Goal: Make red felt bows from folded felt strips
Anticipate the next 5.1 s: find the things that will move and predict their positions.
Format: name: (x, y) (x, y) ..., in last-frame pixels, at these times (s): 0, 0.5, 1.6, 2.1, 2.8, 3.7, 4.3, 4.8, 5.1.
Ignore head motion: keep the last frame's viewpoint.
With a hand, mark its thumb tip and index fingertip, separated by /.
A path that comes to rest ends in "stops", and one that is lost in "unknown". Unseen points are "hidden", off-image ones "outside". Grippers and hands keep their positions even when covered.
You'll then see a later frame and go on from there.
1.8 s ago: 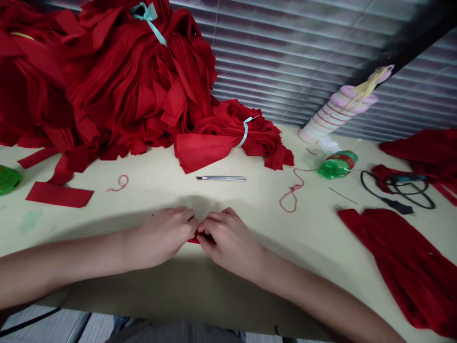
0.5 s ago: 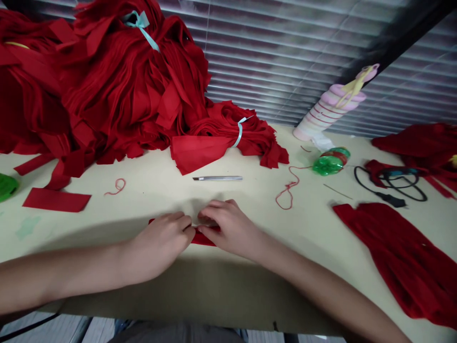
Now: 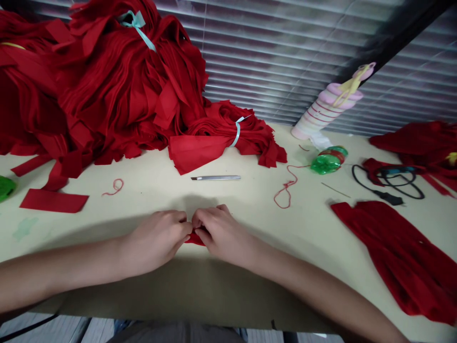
long red felt strip: (193, 238) (192, 238) (189, 237) (191, 234) (207, 239) (190, 236) (161, 220) hidden outside
short red thread: (115, 188) (115, 188) (115, 188) (115, 188) (115, 188) (115, 188) (115, 188) (106, 197) (105, 191)
left hand: (185, 232)/(187, 240) (188, 231)/(192, 237) (189, 232)/(185, 242) (190, 232)/(193, 238) (189, 235)/(200, 231) (192, 234)/(185, 243) (150, 218)/(148, 227) unknown
right hand: (201, 228)/(197, 231) (204, 230)/(195, 232) (197, 236)/(196, 242) (196, 235)/(197, 236) (200, 236)/(215, 214) (193, 243)/(196, 238) (165, 237)/(166, 213) (108, 201)/(107, 197) (111, 190)/(114, 194)

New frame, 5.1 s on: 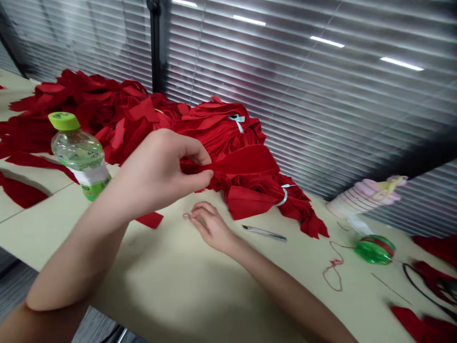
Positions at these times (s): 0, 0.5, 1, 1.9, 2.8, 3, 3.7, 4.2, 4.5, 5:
long red felt strip: (211, 168) (252, 204) (252, 205) (261, 205) (258, 202) (258, 201) (271, 230) (269, 250) (260, 236) (252, 218)
short red thread: (186, 216) (261, 232) (249, 232) (262, 234) (263, 237) (259, 237) hidden hidden hidden hidden
left hand: (207, 172)/(208, 177) (246, 207)/(243, 209) (254, 209)/(247, 209) (261, 209)/(262, 205) unknown
right hand: (194, 218)/(194, 222) (265, 204)/(264, 210) (253, 209)/(256, 215) (262, 211)/(271, 217) (263, 215)/(264, 218) (262, 214)/(263, 217) (279, 211)/(290, 225) (298, 231)/(299, 234) (273, 246)/(274, 256) (266, 239)/(258, 243)

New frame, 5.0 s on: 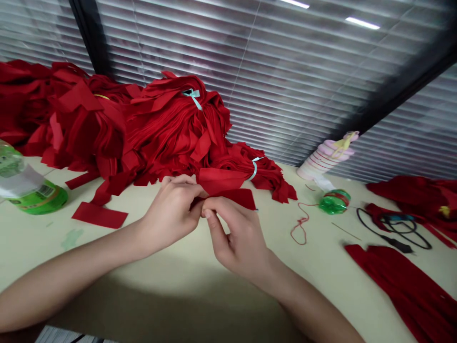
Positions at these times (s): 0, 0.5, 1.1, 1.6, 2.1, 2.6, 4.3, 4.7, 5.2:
long red felt strip: (206, 198) (206, 182) (210, 190) (206, 179) (208, 183) (215, 207) (221, 205) (215, 205) (211, 185)
left hand: (196, 201)/(204, 206) (205, 185)/(207, 184) (207, 191)/(209, 199) (202, 182)/(205, 178) (216, 182)/(210, 183) (210, 209)/(223, 204) (219, 205)/(233, 205) (210, 207)/(206, 219) (206, 189)/(210, 184)
right hand: (212, 217)/(203, 223) (211, 203)/(204, 206) (212, 208)/(208, 217) (212, 200)/(209, 206) (223, 201)/(219, 210) (243, 189)/(247, 193) (238, 184)/(240, 191) (223, 218)/(221, 228) (220, 207)/(213, 209)

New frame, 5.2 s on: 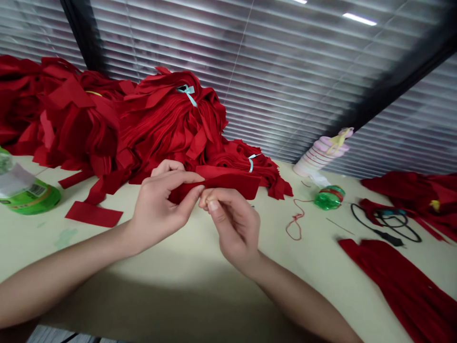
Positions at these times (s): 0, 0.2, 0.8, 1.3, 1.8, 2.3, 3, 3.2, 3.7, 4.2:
long red felt strip: (204, 182) (205, 181) (207, 200) (209, 201) (208, 196) (206, 194) (207, 185) (208, 186) (213, 200) (214, 210)
left hand: (199, 186)/(203, 181) (200, 185)/(203, 179) (212, 201)/(214, 203) (206, 201)/(208, 205) (201, 198)/(208, 195) (199, 197)/(204, 199) (208, 187)/(208, 188) (208, 187)/(209, 187) (215, 207)/(218, 206) (215, 212)/(216, 215)
right hand: (213, 204)/(204, 206) (211, 201)/(205, 204) (243, 189)/(243, 195) (247, 191)/(246, 202) (219, 196)/(212, 201) (215, 197)/(209, 206) (218, 195)/(210, 193) (222, 193)/(214, 193) (222, 191)/(219, 187) (241, 181)/(224, 181)

